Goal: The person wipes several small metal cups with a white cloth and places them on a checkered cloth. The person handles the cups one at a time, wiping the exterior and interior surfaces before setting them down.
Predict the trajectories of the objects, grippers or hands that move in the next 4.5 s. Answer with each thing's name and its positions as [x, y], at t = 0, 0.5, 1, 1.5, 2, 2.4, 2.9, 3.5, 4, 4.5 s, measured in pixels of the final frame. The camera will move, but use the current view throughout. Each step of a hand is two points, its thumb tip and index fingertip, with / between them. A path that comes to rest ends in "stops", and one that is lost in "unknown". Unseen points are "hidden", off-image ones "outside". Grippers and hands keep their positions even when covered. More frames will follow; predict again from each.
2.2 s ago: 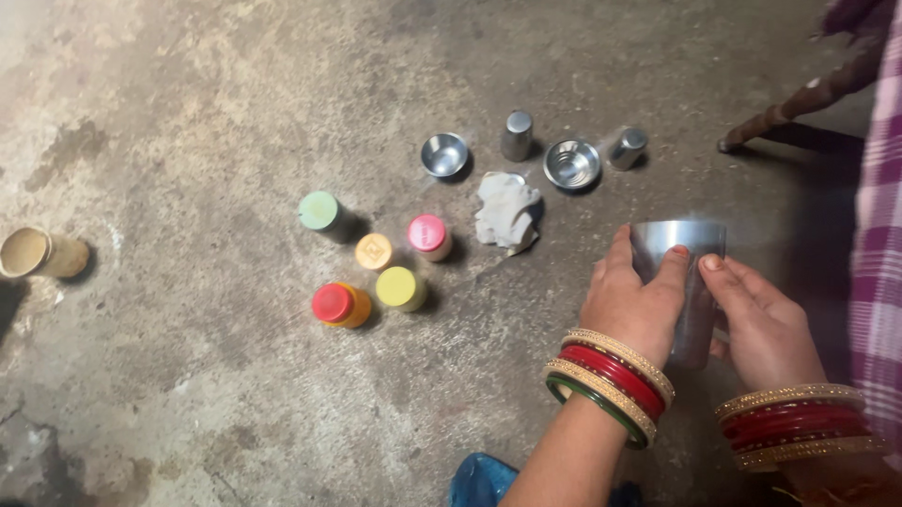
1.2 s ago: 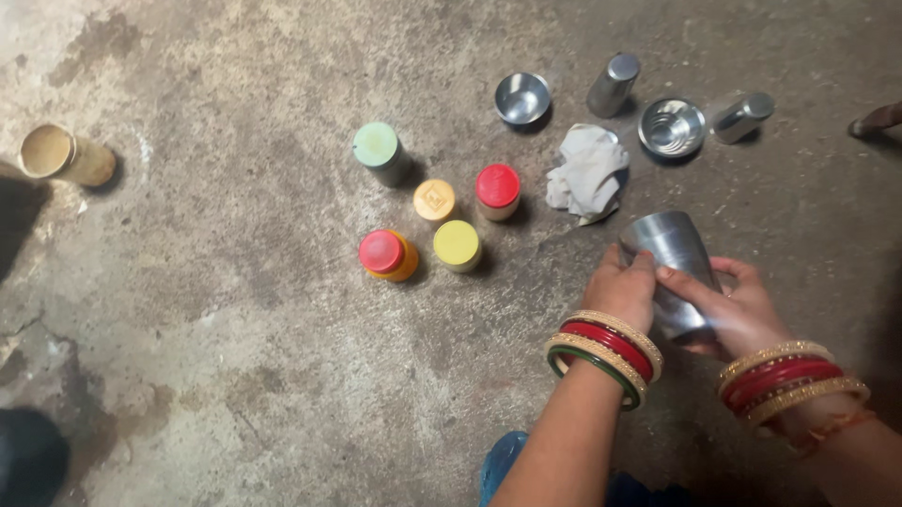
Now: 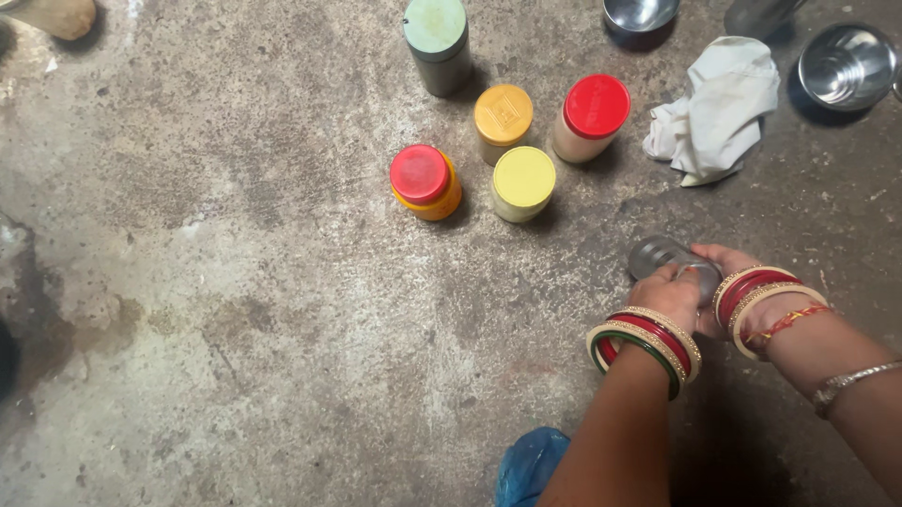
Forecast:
small steel tumbler: [672, 268] [663, 265] [667, 262] [667, 268] [692, 263] stops
left hand: [692, 266]/[678, 262] [686, 272]/[673, 263] [683, 268]/[667, 266] [680, 274]/[662, 272] [714, 259]/[671, 249] [881, 238]/[780, 222] outside unknown
right hand: [690, 244]/[676, 262] [684, 245]/[670, 267] [689, 245]/[671, 270] [690, 243]/[674, 272] [743, 247]/[731, 277] [895, 248]/[841, 260] outside unknown

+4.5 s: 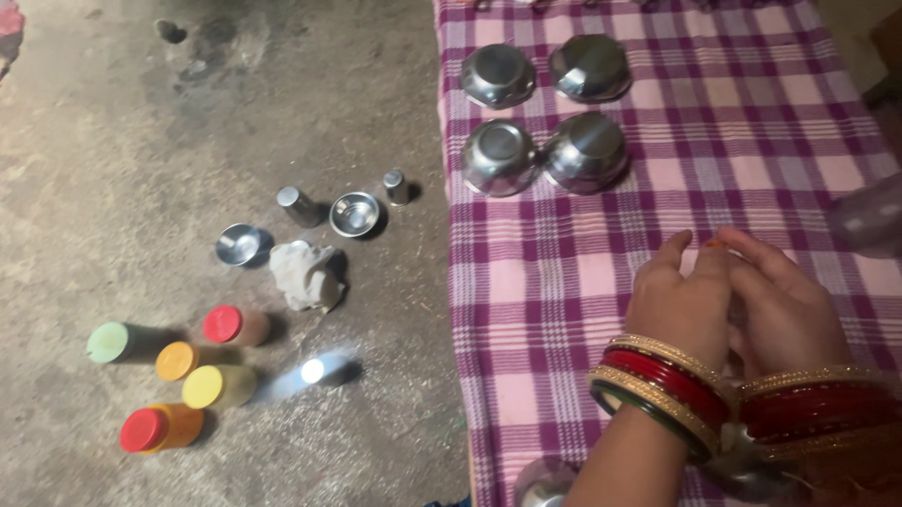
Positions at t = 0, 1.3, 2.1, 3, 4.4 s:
wide ribbed steel cup: [868, 218] outside outside [578, 213] [250, 290]
left hand: [711, 248]/[682, 237] outside/[854, 201] [825, 220]/[778, 220] [567, 221]/[560, 212] [269, 284]/[282, 292]
right hand: [733, 262]/[722, 238] [878, 217]/outside [830, 249]/outside [567, 258]/[627, 169] [287, 293]/[299, 265]

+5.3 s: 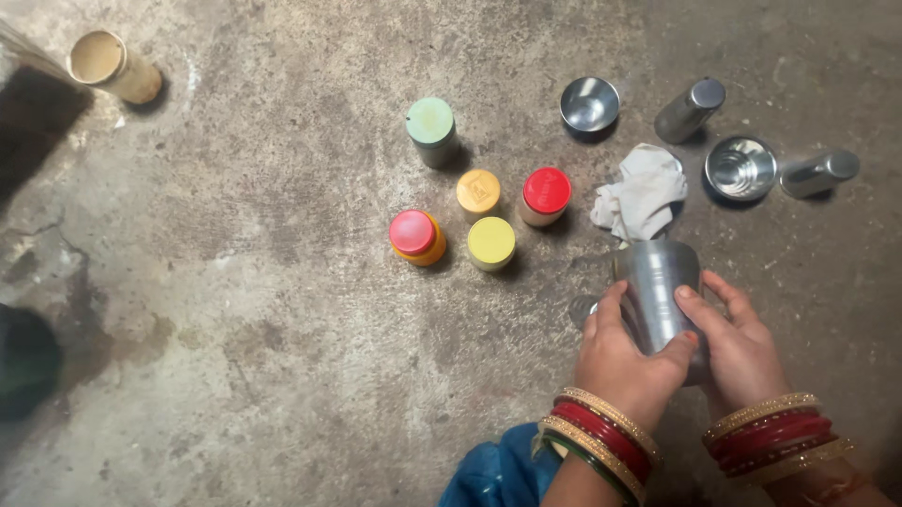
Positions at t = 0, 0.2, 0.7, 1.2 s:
wide ribbed steel cup: [661, 306] [651, 295] [528, 298] [523, 268]
left hand: [690, 338]/[614, 281] [669, 331]/[601, 282] [551, 316]/[507, 300] [536, 287]/[503, 270]
right hand: [688, 293]/[698, 277] [675, 284]/[687, 264] [593, 282]/[569, 281] [578, 246]/[599, 225]

